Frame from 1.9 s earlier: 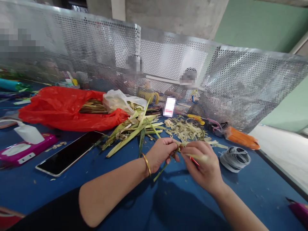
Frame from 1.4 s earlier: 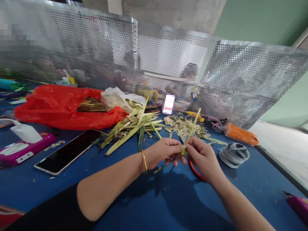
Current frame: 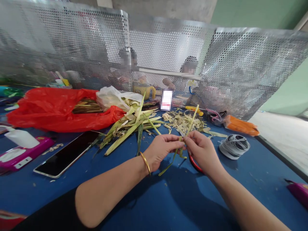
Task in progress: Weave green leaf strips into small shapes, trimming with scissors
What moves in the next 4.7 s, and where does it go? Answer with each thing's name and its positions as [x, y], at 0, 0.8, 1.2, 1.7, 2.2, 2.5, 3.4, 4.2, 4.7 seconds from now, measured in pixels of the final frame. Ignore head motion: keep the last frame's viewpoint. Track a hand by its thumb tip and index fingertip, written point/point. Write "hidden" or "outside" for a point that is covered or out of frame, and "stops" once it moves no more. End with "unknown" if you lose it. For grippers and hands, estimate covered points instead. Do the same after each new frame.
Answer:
woven green leaf strip: [181, 142] [178, 140] [175, 138] [178, 142] [179, 141] [179, 142] [179, 140] [180, 141] [184, 151]
left hand: [187, 144]/[187, 142] [180, 137]/[178, 135] [179, 137]/[172, 134] [181, 143]/[175, 139] [182, 142]/[179, 141] [183, 143]/[180, 141] [185, 142]/[179, 139] [186, 144]/[182, 142] [192, 156]/[188, 156]
right hand: [183, 137]/[188, 144] [178, 145]/[182, 155] [187, 145]/[178, 144] [190, 133]/[191, 139] [186, 146]/[189, 152] [185, 147]/[187, 152] [184, 138]/[184, 140] [184, 139]/[184, 143] [183, 144]/[185, 148]

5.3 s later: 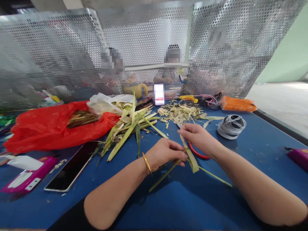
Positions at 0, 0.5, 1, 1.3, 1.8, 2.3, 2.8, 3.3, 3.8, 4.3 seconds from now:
woven green leaf strip: [186, 153] [189, 160] [189, 159] [190, 160] [174, 143] [174, 138] [169, 137] [168, 137] [166, 134] [171, 135]
left hand: [193, 157]/[188, 157] [198, 166]/[193, 168] [194, 163]/[197, 166] [195, 164]/[197, 166] [182, 140]/[183, 144] [180, 138]/[180, 142] [175, 132]/[173, 138] [175, 133]/[175, 133] [174, 130]/[172, 133] [174, 130]/[176, 136]
right hand: [177, 131]/[183, 138] [188, 115]/[188, 122] [181, 124]/[180, 128] [182, 123]/[181, 127] [181, 128]/[176, 123] [186, 129]/[180, 132] [171, 147]/[165, 147] [169, 154]/[170, 159] [175, 137]/[181, 145] [182, 123]/[185, 133]

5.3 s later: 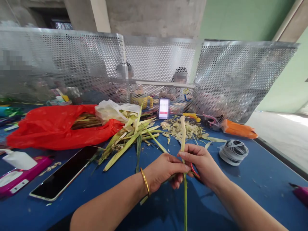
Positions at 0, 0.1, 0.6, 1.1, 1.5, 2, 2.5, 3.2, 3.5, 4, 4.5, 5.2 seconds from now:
woven green leaf strip: [183, 162] [184, 162] [173, 154] [176, 156] [172, 149] [172, 151] [171, 151] [169, 152] [170, 152] [168, 146] [167, 146] [178, 144]
left hand: [191, 168]/[193, 177] [191, 168]/[193, 177] [176, 147]/[179, 154] [181, 154]/[181, 161] [173, 144]/[177, 150] [174, 148]/[174, 153] [174, 149]/[174, 152] [174, 147]/[175, 147] [174, 150]/[174, 149] [171, 145]/[173, 144] [172, 145]/[173, 146] [172, 145]/[179, 140]
right hand: [179, 153]/[184, 160] [179, 152]/[184, 158] [182, 147]/[177, 147] [184, 148]/[180, 150] [177, 158]/[179, 164] [184, 150]/[184, 155] [183, 152]/[184, 157] [174, 163]/[168, 161] [172, 167]/[171, 172] [179, 155]/[172, 145] [182, 149]/[178, 145] [183, 148]/[182, 155]

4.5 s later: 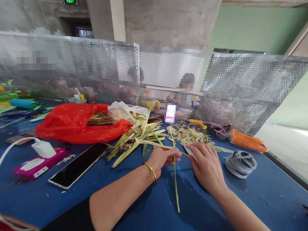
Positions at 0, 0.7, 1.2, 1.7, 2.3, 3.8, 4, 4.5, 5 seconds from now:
woven green leaf strip: [174, 150] [185, 148] [181, 152] [178, 152] [178, 151] [187, 172] [179, 160] [175, 152] [174, 153]
left hand: [178, 149]/[180, 151] [180, 150]/[187, 145] [183, 150]/[182, 149] [179, 146]/[180, 146] [179, 148]/[181, 147] [197, 167]/[192, 180] [180, 150]/[184, 160] [175, 151]/[182, 147] [179, 151]/[182, 150]
right hand: [189, 154]/[185, 150] [190, 153]/[189, 160] [182, 159]/[187, 169] [180, 159]/[185, 167] [181, 158]/[186, 168] [191, 154]/[192, 158] [189, 162]/[188, 163] [181, 165]/[179, 165] [173, 177]/[166, 174]

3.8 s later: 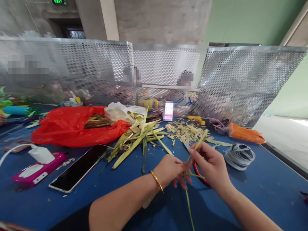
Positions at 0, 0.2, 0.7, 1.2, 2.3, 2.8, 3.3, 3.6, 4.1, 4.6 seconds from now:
woven green leaf strip: [186, 168] [178, 157] [173, 149] [173, 150] [175, 148] [181, 152] [179, 152] [175, 150] stops
left hand: [196, 163]/[192, 175] [179, 147]/[184, 156] [174, 148]/[180, 144] [178, 148]/[181, 147] [177, 146]/[177, 145] [184, 155]/[184, 156] [183, 153]/[181, 153] [178, 149]/[176, 148] [180, 148]/[179, 148] [179, 151]/[180, 152]
right hand: [190, 149]/[191, 154] [188, 158]/[187, 159] [180, 161]/[179, 162] [173, 173]/[166, 171] [183, 160]/[173, 156] [187, 150]/[188, 157] [185, 150]/[185, 153] [189, 155]/[186, 155] [195, 142]/[192, 144] [187, 154]/[192, 166]

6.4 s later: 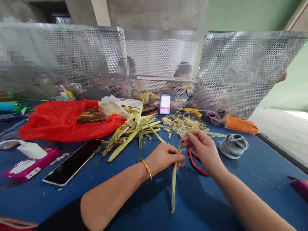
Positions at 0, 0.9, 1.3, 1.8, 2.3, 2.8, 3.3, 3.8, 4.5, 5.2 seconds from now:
woven green leaf strip: [180, 153] [172, 147] [172, 147] [174, 144] [172, 142] [172, 142] [176, 151] [182, 157] [178, 156] [176, 144]
left hand: [188, 157]/[182, 165] [184, 150]/[174, 156] [182, 145]/[177, 150] [178, 143]/[177, 145] [173, 135]/[173, 142] [176, 138]/[174, 142] [181, 147]/[177, 153] [191, 160]/[184, 170] [185, 153]/[182, 158] [179, 143]/[180, 144]
right hand: [188, 134]/[188, 135] [168, 165]/[169, 167] [172, 164]/[172, 168] [170, 175]/[165, 173] [176, 147]/[178, 151] [180, 143]/[182, 153] [180, 141]/[190, 155] [178, 147]/[183, 152] [185, 152]/[186, 157] [179, 156]/[173, 154]

